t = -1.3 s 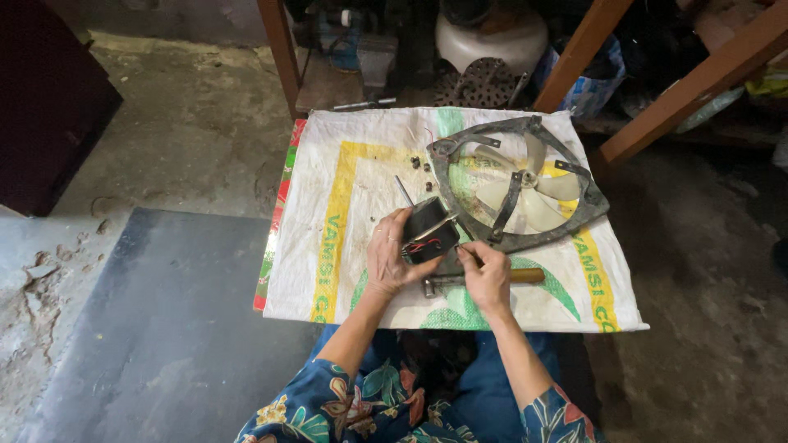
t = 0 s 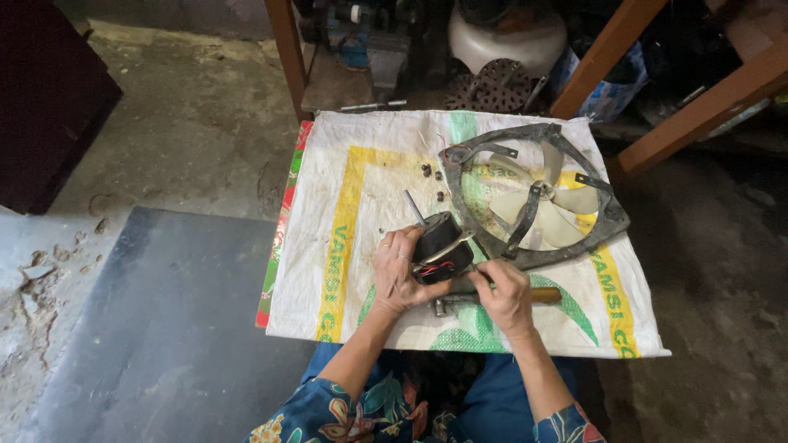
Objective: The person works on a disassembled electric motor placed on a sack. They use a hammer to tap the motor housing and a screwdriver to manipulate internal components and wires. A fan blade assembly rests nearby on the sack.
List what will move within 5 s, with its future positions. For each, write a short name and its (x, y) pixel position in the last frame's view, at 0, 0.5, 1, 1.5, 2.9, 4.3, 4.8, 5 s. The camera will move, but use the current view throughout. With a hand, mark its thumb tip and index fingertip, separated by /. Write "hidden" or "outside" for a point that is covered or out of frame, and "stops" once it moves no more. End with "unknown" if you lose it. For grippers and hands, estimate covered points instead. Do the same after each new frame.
thin metal screwdriver: (478, 273) (479, 270) (471, 284) (478, 295) (466, 286) stops
left hand: (449, 278)/(421, 227) (456, 282)/(434, 221) (451, 285)/(439, 223) (450, 299)/(424, 243) (450, 288)/(442, 228) stops
right hand: (473, 273)/(481, 271) (470, 275)/(474, 274) (462, 292)/(468, 291) (458, 298)/(468, 298) (462, 282)/(472, 283) stops

